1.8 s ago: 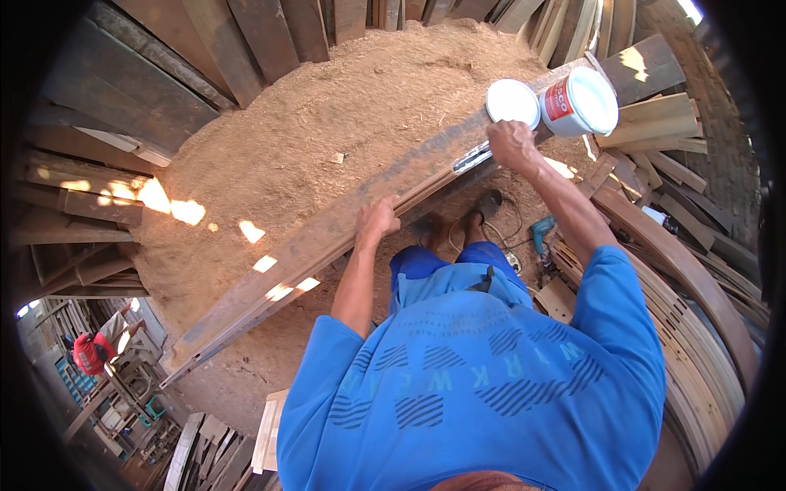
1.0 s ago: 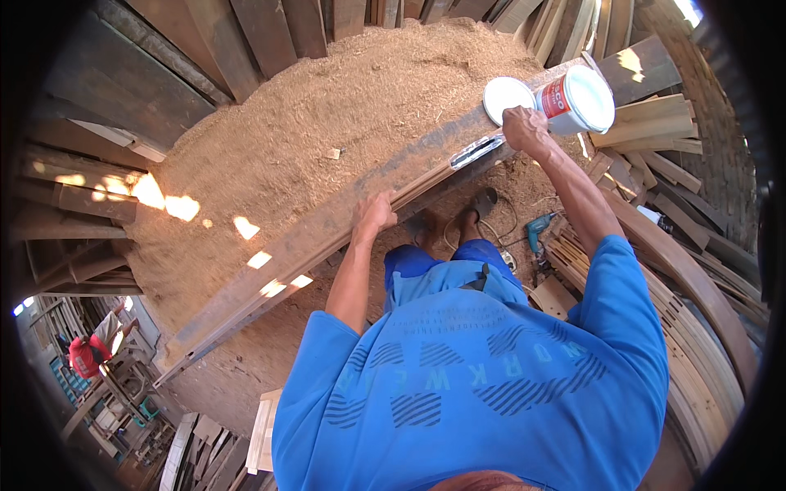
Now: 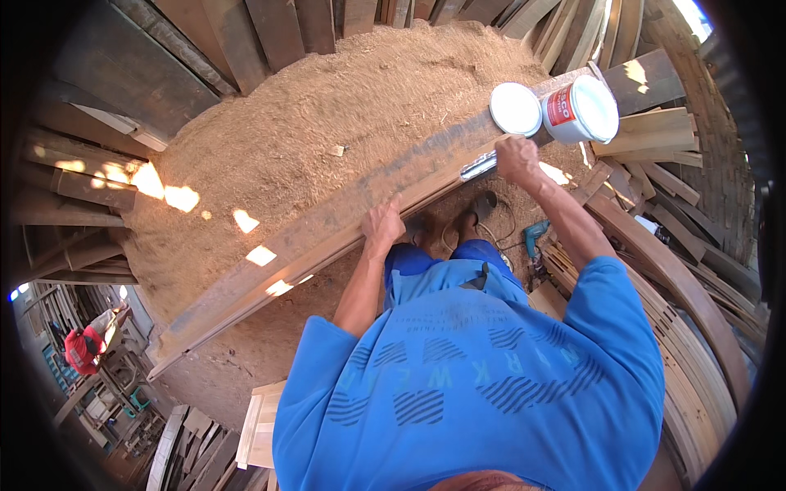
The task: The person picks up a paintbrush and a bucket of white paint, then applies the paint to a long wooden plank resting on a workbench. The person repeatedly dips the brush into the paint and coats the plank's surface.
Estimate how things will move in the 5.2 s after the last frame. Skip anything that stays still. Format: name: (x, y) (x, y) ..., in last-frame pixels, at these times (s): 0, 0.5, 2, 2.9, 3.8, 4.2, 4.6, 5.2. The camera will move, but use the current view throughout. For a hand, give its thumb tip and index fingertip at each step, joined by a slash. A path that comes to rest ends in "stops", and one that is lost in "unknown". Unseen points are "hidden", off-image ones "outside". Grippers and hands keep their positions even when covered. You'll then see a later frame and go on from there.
flat wooden applicator stick: hidden hidden hidden (490, 168) (484, 175) (473, 183) (465, 187) (502, 160)
right hand: (509, 158)/(507, 158) (496, 163)/(495, 166) (503, 139)/(503, 141) (509, 186)/(501, 182) (499, 195)/(491, 190) (487, 202)/(481, 197) (481, 207)/(478, 199) (509, 180)/(509, 173)

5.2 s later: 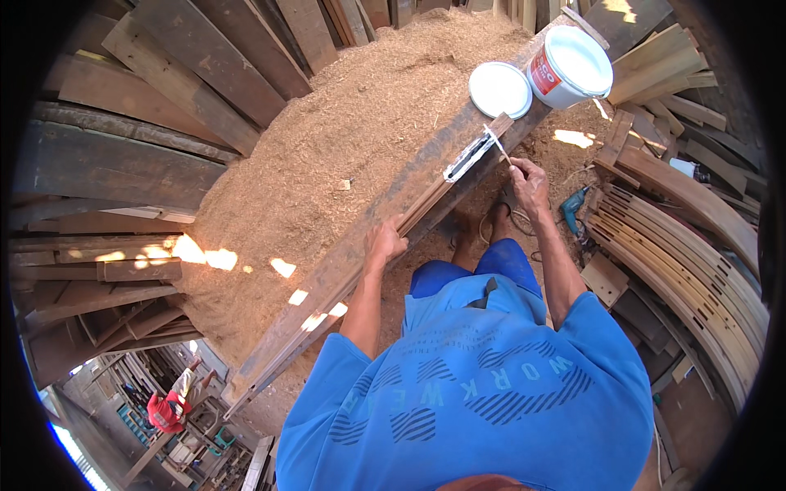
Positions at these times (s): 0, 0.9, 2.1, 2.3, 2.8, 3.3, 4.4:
flat wooden applicator stick: (501, 149) (473, 181) (473, 182) (502, 156) hidden hidden hidden
right hand: (514, 168)/(512, 160) (499, 192)/(495, 189) (504, 192)/(496, 188) (532, 170)/(526, 164) (475, 153)/(478, 155) (492, 135)/(495, 134) (517, 142)/(518, 143)

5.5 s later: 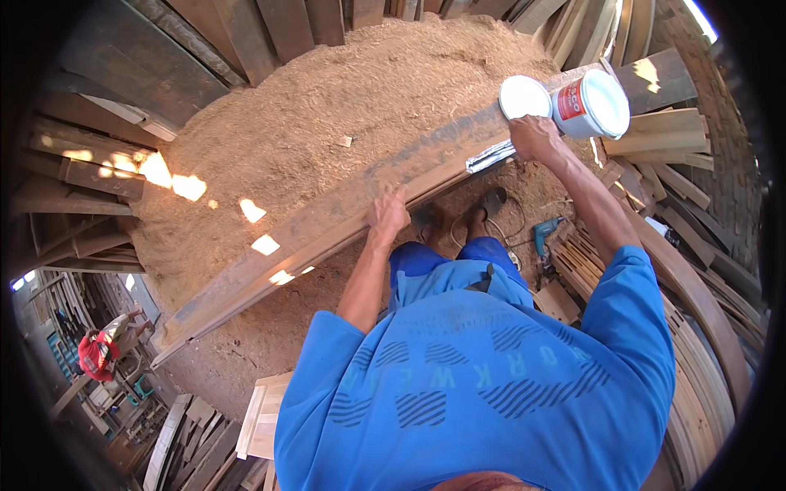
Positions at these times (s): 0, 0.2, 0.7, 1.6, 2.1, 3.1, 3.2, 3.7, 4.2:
flat wooden applicator stick: hidden hidden hidden (526, 144) (510, 159) (505, 171) (522, 156) (485, 170) (493, 159)
left hand: (401, 208)/(403, 190) (401, 208)/(405, 191) (399, 202)/(402, 182) stops
right hand: (524, 139)/(524, 141) (530, 141)/(529, 140) (539, 123)/(537, 125) (533, 163)/(531, 164) (530, 170)/(524, 178) (522, 181)/(520, 189) (537, 171)/(532, 179) (503, 182)/(503, 190) (503, 178)/(502, 183)

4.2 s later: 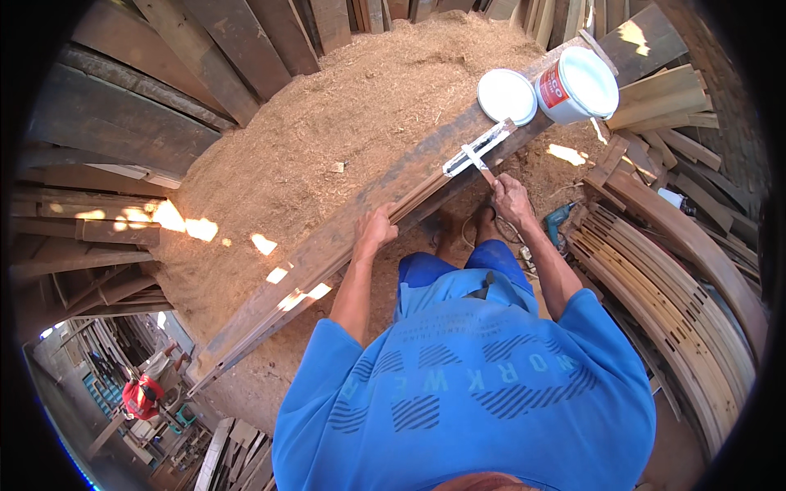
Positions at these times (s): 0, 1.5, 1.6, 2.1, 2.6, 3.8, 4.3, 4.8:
flat wooden applicator stick: (481, 167) hidden hidden hidden hidden hidden hidden (507, 149)
right hand: (494, 184)/(495, 189) (489, 148)/(493, 149) (499, 138)/(500, 140) (492, 151)/(492, 151) (500, 140)/(501, 138) (499, 132)/(499, 134) (510, 157)/(511, 158) (530, 145)/(529, 144)

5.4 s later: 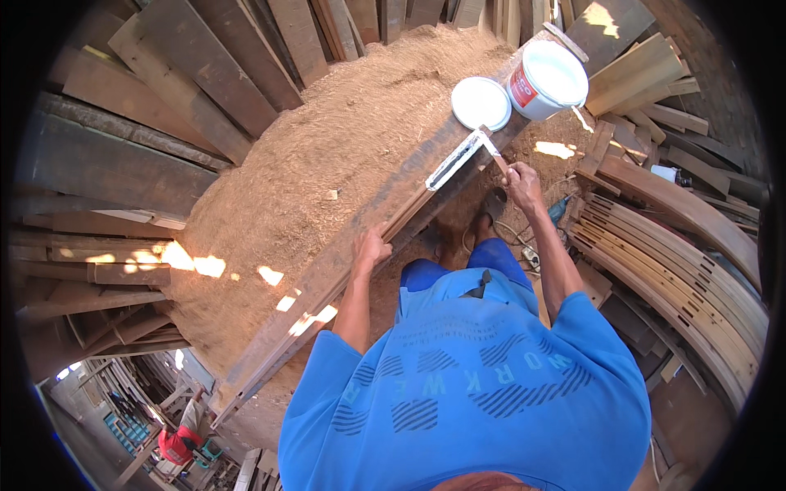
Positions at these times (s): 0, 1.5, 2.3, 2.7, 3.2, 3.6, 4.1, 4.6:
flat wooden applicator stick: (495, 153) (463, 189) (456, 198) (461, 198) (467, 194) (574, 147) (592, 113) (606, 93)
left hand: (388, 247)/(385, 223) (391, 246)/(387, 222) (389, 245)/(387, 222) (390, 245)/(387, 222) (390, 245)/(386, 221) (394, 197)/(374, 179) (435, 118)/(423, 117) (449, 118)/(445, 117)
right hand: (511, 170)/(506, 174) (482, 200)/(480, 204) (476, 210)/(476, 206) (479, 210)/(481, 206) (481, 211)/(481, 208) (558, 163)/(551, 165) (579, 117)/(573, 119) (589, 99)/(585, 103)

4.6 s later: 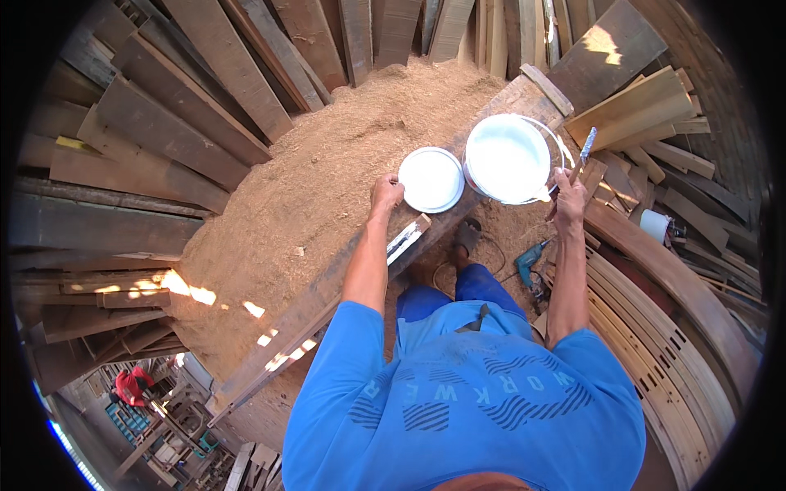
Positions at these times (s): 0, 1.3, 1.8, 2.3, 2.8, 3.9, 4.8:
long grooved wooden plank: (332, 309) (332, 309) (332, 309) (316, 327) (318, 315) (312, 305) (312, 305)
flat wooden applicator stick: (581, 161) (621, 133) (608, 84) (614, 87) (637, 76) (493, 370) (254, 401)
white bucket with red label: (506, 158) (582, 163) (560, 104) (545, 102) (564, 112) (350, 386) (305, 419)
round white lid: (430, 179) (445, 175) (488, 167) stops
left hand: (403, 185)/(401, 180) (414, 174)/(412, 168) (441, 158)/(422, 140) (345, 319)/(331, 298) (344, 296)/(341, 287) (337, 328)/(354, 327) (316, 368)/(320, 372)
right hand: (557, 169)/(553, 173) (599, 148)/(589, 152) (587, 92)/(579, 97) (594, 92)/(588, 95) (613, 83)/(599, 82) (466, 357)/(443, 343) (274, 408)/(283, 404)

